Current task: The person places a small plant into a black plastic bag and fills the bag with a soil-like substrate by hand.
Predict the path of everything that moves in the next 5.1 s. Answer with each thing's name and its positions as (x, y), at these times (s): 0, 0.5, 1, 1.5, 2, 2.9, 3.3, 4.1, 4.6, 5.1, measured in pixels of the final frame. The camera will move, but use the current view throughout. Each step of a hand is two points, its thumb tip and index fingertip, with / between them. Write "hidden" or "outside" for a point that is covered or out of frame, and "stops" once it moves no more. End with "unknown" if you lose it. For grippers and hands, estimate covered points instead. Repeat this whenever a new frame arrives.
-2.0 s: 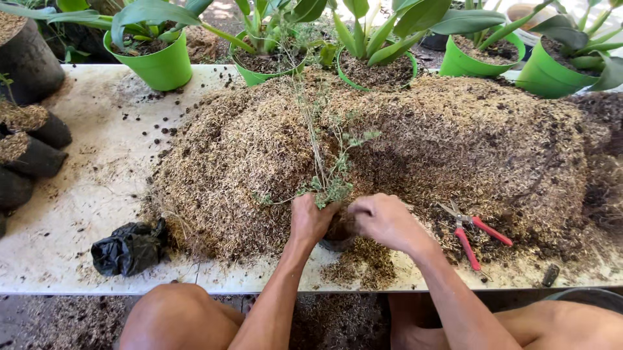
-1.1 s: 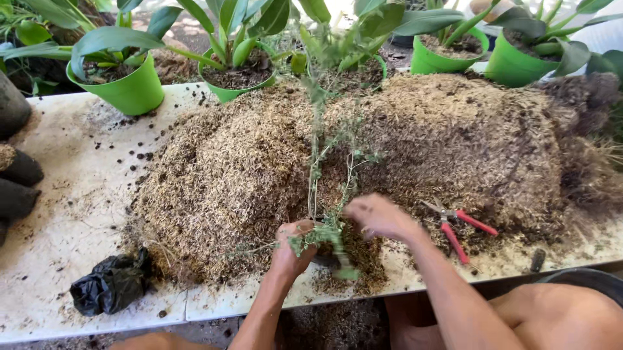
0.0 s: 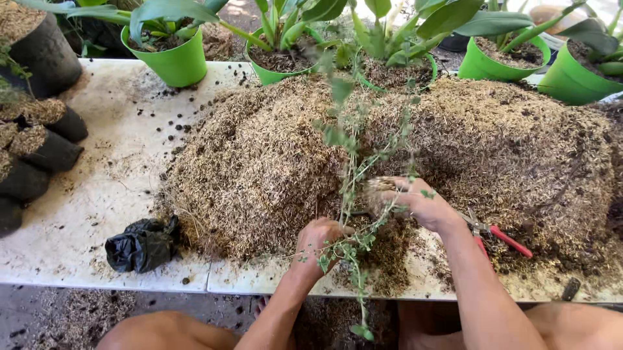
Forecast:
small leafy plant with thin stems: (354, 185) (367, 187) (359, 180) (357, 175) (361, 173) (340, 161) (335, 159) (335, 170) (348, 175) (386, 180)
left hand: (341, 241)/(341, 247) (335, 245)/(339, 249) (348, 243)/(359, 237) (331, 241)/(342, 250) (357, 236)/(355, 228) (351, 212)/(340, 215) (350, 213)/(330, 212) (345, 224)/(332, 216) (342, 229)/(335, 230) (334, 238)/(336, 237)
right hand: (389, 196)/(391, 189) (374, 204)/(390, 190) (356, 216)/(363, 219) (343, 217)/(339, 222) (338, 184)/(347, 198) (360, 230)/(352, 216) (366, 222)/(358, 214) (367, 237)/(365, 213) (368, 235)/(365, 229) (353, 215)/(363, 205)

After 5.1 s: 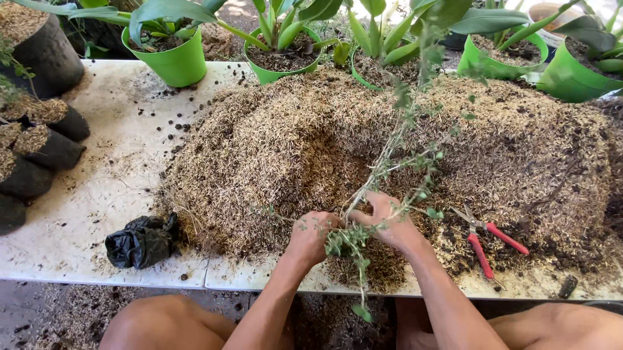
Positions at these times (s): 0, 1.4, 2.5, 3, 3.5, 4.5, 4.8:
small leafy plant with thin stems: (382, 175) (358, 180) (336, 170) (338, 167) (344, 167) (353, 163) (345, 154)
small black plastic planting bag: (347, 243) (343, 240) (338, 239) (338, 240) (335, 242) (341, 235) (341, 231)
left hand: (331, 233)/(332, 232) (325, 243)/(339, 230) (340, 227)/(332, 213) (332, 213)/(331, 210) (336, 217)/(333, 209) (351, 212)/(332, 219) (343, 200)/(337, 200)
right hand: (349, 210)/(359, 200) (352, 213)/(353, 207) (376, 233)/(363, 216) (366, 224)/(365, 218) (356, 224)/(353, 218) (373, 224)/(365, 217) (366, 219)/(366, 203)

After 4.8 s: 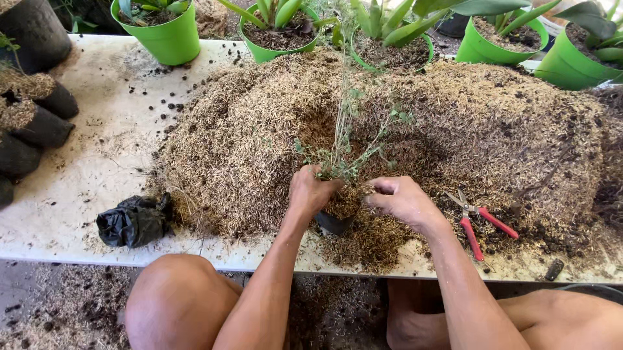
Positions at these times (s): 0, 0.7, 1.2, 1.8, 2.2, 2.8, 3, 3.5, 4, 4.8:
small leafy plant with thin stems: (343, 138) (346, 145) (352, 145) (371, 153) (364, 152) (365, 153) (365, 154) (358, 158) (394, 169) (384, 168)
small black plastic planting bag: (337, 215) (336, 218) (338, 219) (326, 230) (327, 225) (330, 227) (334, 229) (336, 229) stops
left hand: (340, 184)/(334, 185) (341, 189)/(335, 188) (340, 194)/(332, 193) (339, 207)/(336, 201) (322, 217)/(320, 202) (323, 201)/(318, 192) (319, 198)/(322, 197) (331, 209)/(323, 206) (335, 200)/(315, 209) (322, 208)/(324, 200)
right hand: (363, 202)/(363, 186) (336, 214)/(345, 191) (349, 199)/(359, 189) (366, 209)/(364, 193) (365, 197)/(361, 187) (359, 200)/(350, 183) (349, 204)/(347, 189) (353, 166)/(350, 158) (361, 186)/(367, 182) (347, 196)/(348, 196)

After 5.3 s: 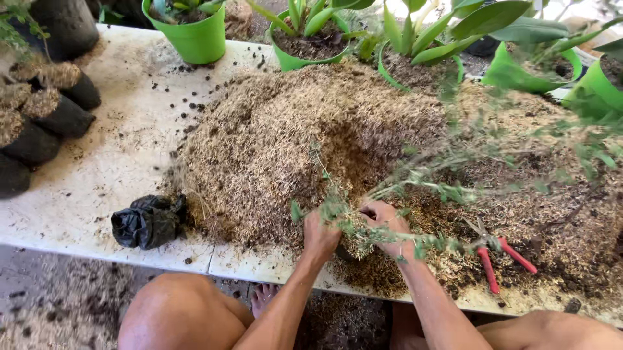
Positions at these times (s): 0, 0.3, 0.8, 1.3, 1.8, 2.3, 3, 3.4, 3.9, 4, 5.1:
small leafy plant with thin stems: (404, 190) (393, 185) (386, 179) (384, 179) (371, 180) (371, 175) (385, 179) (369, 165) (369, 170) (372, 168) (355, 173)
left hand: (338, 217)/(344, 218) (347, 220)/(340, 209) (337, 222)/(337, 230) (338, 232)/(326, 259) (339, 243)/(351, 262) (334, 231)/(325, 241) (350, 232)/(350, 226) (346, 229)/(338, 224) (347, 230)/(345, 223) (345, 229)/(343, 224) (341, 232)/(336, 215)
right hand: (358, 212)/(359, 212) (371, 214)/(370, 207) (348, 222)/(347, 212) (376, 229)/(384, 217) (352, 249)/(375, 227) (361, 238)/(374, 214) (366, 225)/(356, 209) (395, 238)/(377, 213) (377, 231)/(380, 214) (376, 238)/(378, 220) (357, 239)/(361, 217)

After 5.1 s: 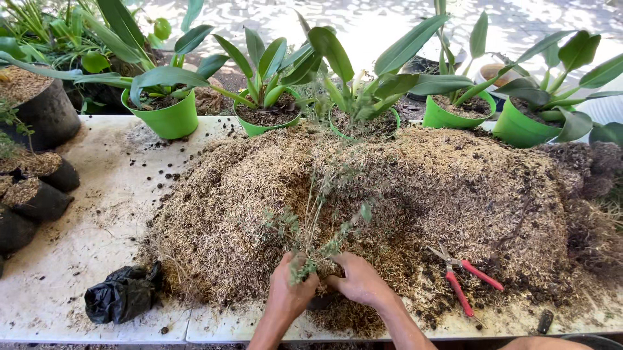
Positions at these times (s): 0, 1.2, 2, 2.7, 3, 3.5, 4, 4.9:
small leafy plant with thin stems: (317, 219) (322, 220) (320, 226) (321, 224) (318, 222) (312, 226) (309, 226) (298, 233)
left hand: (311, 276)/(305, 260) (289, 264)/(293, 260) (311, 270)/(308, 264) (316, 264)/(312, 247) (310, 264)/(314, 265) (301, 257)/(298, 262) (315, 255)/(314, 255) (306, 270)/(306, 259)
right hand: (325, 281)/(329, 259) (335, 262)/(333, 249) (335, 268)/(339, 267) (352, 269)/(345, 264) (341, 258)/(343, 256) (334, 246)/(330, 243) (327, 263)/(332, 250) (350, 274)/(348, 259)

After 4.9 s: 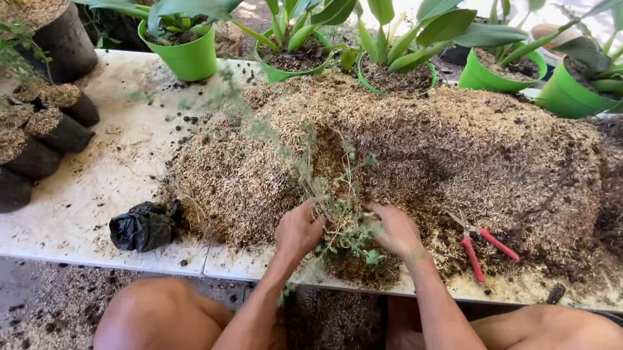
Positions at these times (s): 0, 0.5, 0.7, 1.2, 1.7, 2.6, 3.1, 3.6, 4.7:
left hand: (322, 221)/(322, 211) (318, 211)/(318, 201) (323, 209)/(323, 205) (327, 215)/(330, 212) (322, 219)/(322, 221) (339, 216)/(337, 211) (337, 216)/(326, 220) (325, 239)/(314, 261) (313, 223)/(312, 225)
right hand: (366, 228)/(365, 215) (359, 218)/(355, 200) (355, 211)/(349, 195) (342, 217)/(341, 205) (354, 214)/(351, 210) (366, 233)/(366, 218) (354, 224)/(348, 204) (340, 239)/(353, 206) (348, 219)/(350, 204)

